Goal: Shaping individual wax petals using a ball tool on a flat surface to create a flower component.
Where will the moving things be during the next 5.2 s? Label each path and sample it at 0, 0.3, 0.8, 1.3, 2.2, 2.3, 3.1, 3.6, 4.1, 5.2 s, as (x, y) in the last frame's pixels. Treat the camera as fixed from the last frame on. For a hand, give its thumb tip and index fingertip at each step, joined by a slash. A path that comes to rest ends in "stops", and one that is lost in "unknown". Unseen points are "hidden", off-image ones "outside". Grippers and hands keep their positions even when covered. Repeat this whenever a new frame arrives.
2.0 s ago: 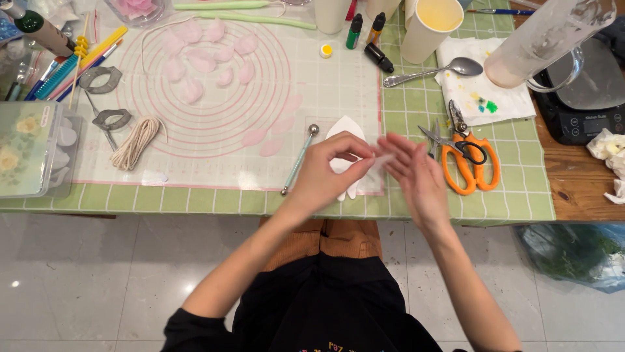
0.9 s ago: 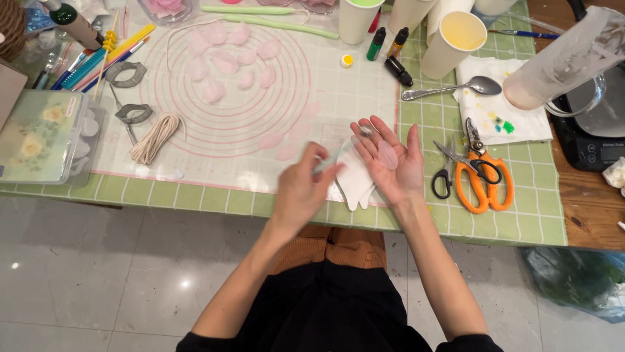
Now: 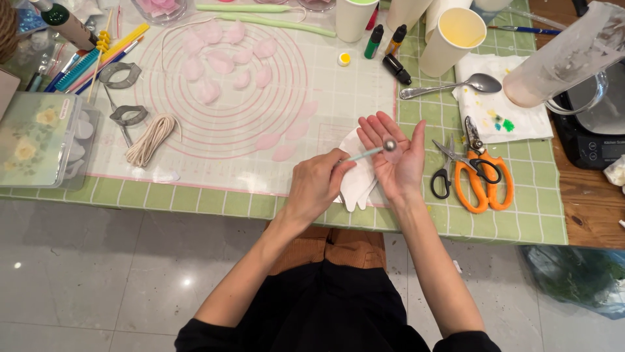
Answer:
pink wax petal: (392, 154) (390, 152) (389, 155) (390, 157) (398, 157) (399, 158) (394, 156) (381, 156) (360, 149) (358, 151)
teal ball tool with metal ends: (358, 157) (352, 157) (359, 156) (364, 158) (374, 182) (375, 184) (360, 168) (324, 160) (323, 154) (323, 154)
left hand: (349, 160)/(344, 161) (347, 161)/(340, 161) (354, 166)/(352, 165) (360, 160)/(355, 164) (362, 193)/(367, 188) (365, 195)/(367, 195) (350, 170)/(351, 174) (338, 158)/(330, 147) (352, 141)/(346, 143) (349, 143)/(351, 142)
right hand: (426, 121)/(378, 114) (425, 122)/(379, 114) (424, 125)/(374, 116) (429, 129)/(379, 118) (445, 126)/(378, 112) (444, 126)/(380, 112) (438, 125)/(391, 107) (420, 119)/(373, 101) (369, 150)/(356, 146) (366, 153)/(353, 150)

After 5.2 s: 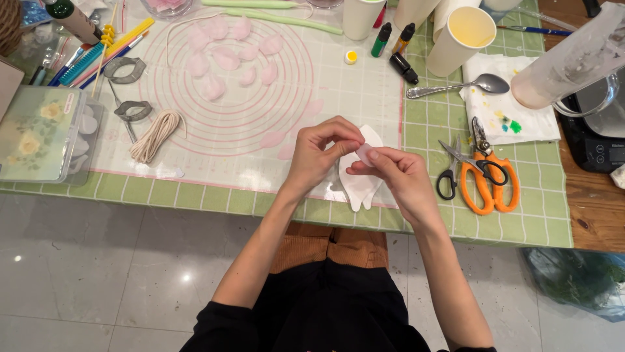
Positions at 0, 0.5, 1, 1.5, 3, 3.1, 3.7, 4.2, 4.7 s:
pink wax petal: (365, 153) (369, 139) (361, 141) (248, 103) hidden hidden hidden hidden hidden
left hand: (357, 145)/(359, 144) (365, 142)/(362, 138) (354, 142)/(346, 142) (247, 104)/(240, 106) outside outside outside outside outside
right hand: (374, 154)/(360, 152) (377, 143)/(377, 133) (367, 142)/(363, 137) (382, 138)/(383, 133) outside (619, 19)/(624, 20) (612, 6)/(620, 10) outside outside

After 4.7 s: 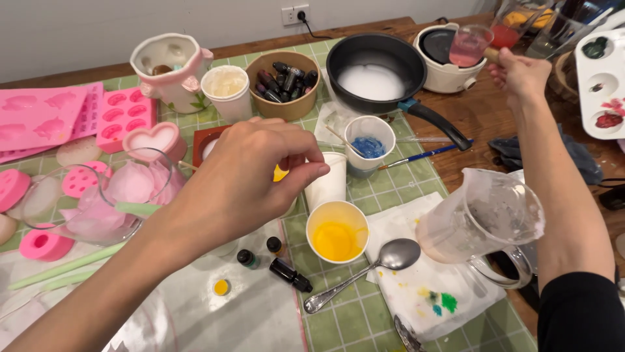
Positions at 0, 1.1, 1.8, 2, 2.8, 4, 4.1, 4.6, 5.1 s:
pink wax petal: (224, 294) (224, 294) (224, 294) (224, 294) hidden outside outside hidden hidden
small glass pot with wooden handle: (470, 47) (455, 200) (459, 253) (461, 252) outside stops
right hand: (502, 47)/(494, 58) (553, 211)/(528, 217) (514, 270)/(497, 265) (526, 270)/(513, 263) outside outside outside outside outside

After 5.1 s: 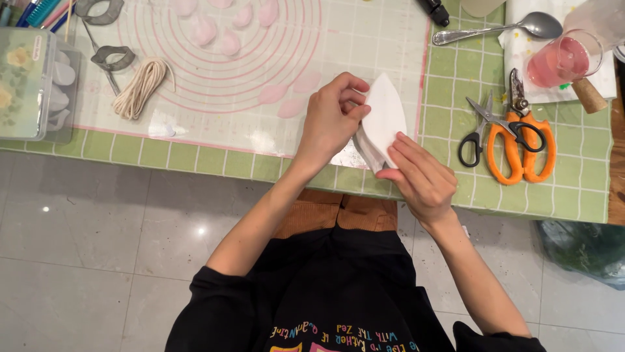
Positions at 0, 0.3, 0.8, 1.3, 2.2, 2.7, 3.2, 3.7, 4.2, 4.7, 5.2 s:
white leaf-shaped silicone mold half: (384, 117) (384, 117) (386, 116) (376, 119) (378, 115) (386, 109) (387, 106) stops
white leaf-shaped silicone mold half: (370, 152) (370, 152) hidden hidden hidden (385, 126) stops
left hand: (366, 108)/(363, 91) (362, 113)/(365, 96) (357, 115)/(371, 102) (382, 179)/(381, 169) (378, 157)/(386, 148) (381, 153)/(381, 139) (368, 140)/(375, 137) (374, 149)/(382, 125) (364, 130)/(368, 128) (365, 142)/(370, 134) (369, 131)/(364, 127)
right hand: (378, 168)/(393, 146) (370, 173)/(383, 156) (379, 181)/(386, 153) (397, 172)/(393, 158) (395, 167)/(396, 145) (397, 146)/(397, 136) (402, 142)/(400, 131) (396, 140)/(398, 129) (398, 141)/(397, 126) (403, 139)/(399, 127) (396, 143)/(393, 123)

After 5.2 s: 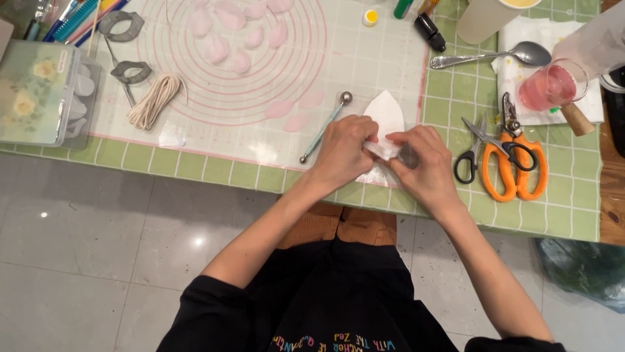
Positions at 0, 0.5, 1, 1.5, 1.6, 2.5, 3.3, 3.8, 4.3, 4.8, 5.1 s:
white leaf-shaped silicone mold half: (385, 122) (383, 122) (385, 122) (389, 124) (389, 124) (387, 127) (385, 134) (380, 139) (391, 136) (394, 129) (397, 125)
white leaf-shaped silicone mold half: (384, 140) (383, 140) (385, 141) (387, 141) (389, 139) (387, 142) (385, 147) (386, 146) (385, 163) (385, 161) (385, 157)
left hand: (370, 147)/(365, 144) (370, 155)/(374, 144) (365, 155)/(381, 148) (375, 163)/(380, 138) (370, 148)/(375, 140) (369, 150)/(375, 147) (381, 174)/(383, 144) (370, 155)/(373, 150) (382, 182)/(381, 157) (385, 162)/(391, 150) (389, 136)/(400, 121)
right hand: (395, 159)/(393, 140) (400, 151)/(390, 138) (405, 154)/(393, 145) (402, 153)/(391, 139) (402, 154)/(391, 139) (403, 154)/(395, 139) (403, 158)/(393, 143) (402, 169)/(409, 142) (413, 167)/(393, 170) (397, 175)/(382, 166) (390, 183)/(382, 164)

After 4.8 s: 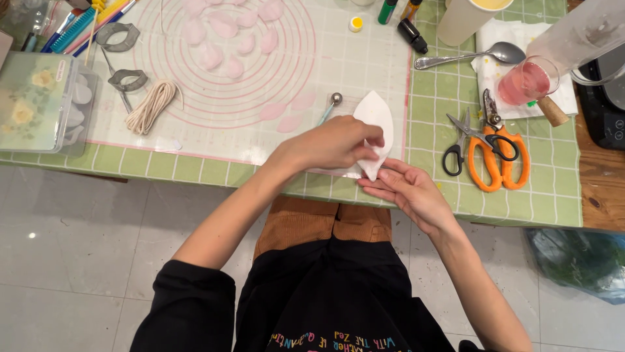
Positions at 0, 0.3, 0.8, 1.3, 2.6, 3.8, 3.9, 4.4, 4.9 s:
pink wax petal: (370, 156) (372, 154) (372, 154) hidden (390, 140) (400, 136) (401, 137) (398, 133) (404, 139)
teal ball tool with metal ends: (324, 116) (324, 116) (324, 116) (324, 116) (321, 127) (368, 127) (368, 128) (369, 128) (380, 148)
white leaf-shaped silicone mold half: (375, 119) (377, 115) (382, 117) (378, 127) (387, 107) stops
left hand: (372, 158)/(378, 147) (374, 133)/(383, 118) (365, 134)/(374, 130) (372, 167)/(369, 159) (322, 140)/(310, 131) (360, 135)/(352, 143) (356, 134)/(350, 137) (359, 134)/(351, 137) (359, 164)/(370, 153)
right hand: (384, 171)/(370, 163) (378, 179)/(370, 162) (379, 182)/(372, 163) (377, 180)/(371, 162) (443, 95)/(388, 77) (448, 96)/(390, 86) (451, 97)/(394, 85) (443, 97)/(392, 87) (459, 101)/(399, 85)

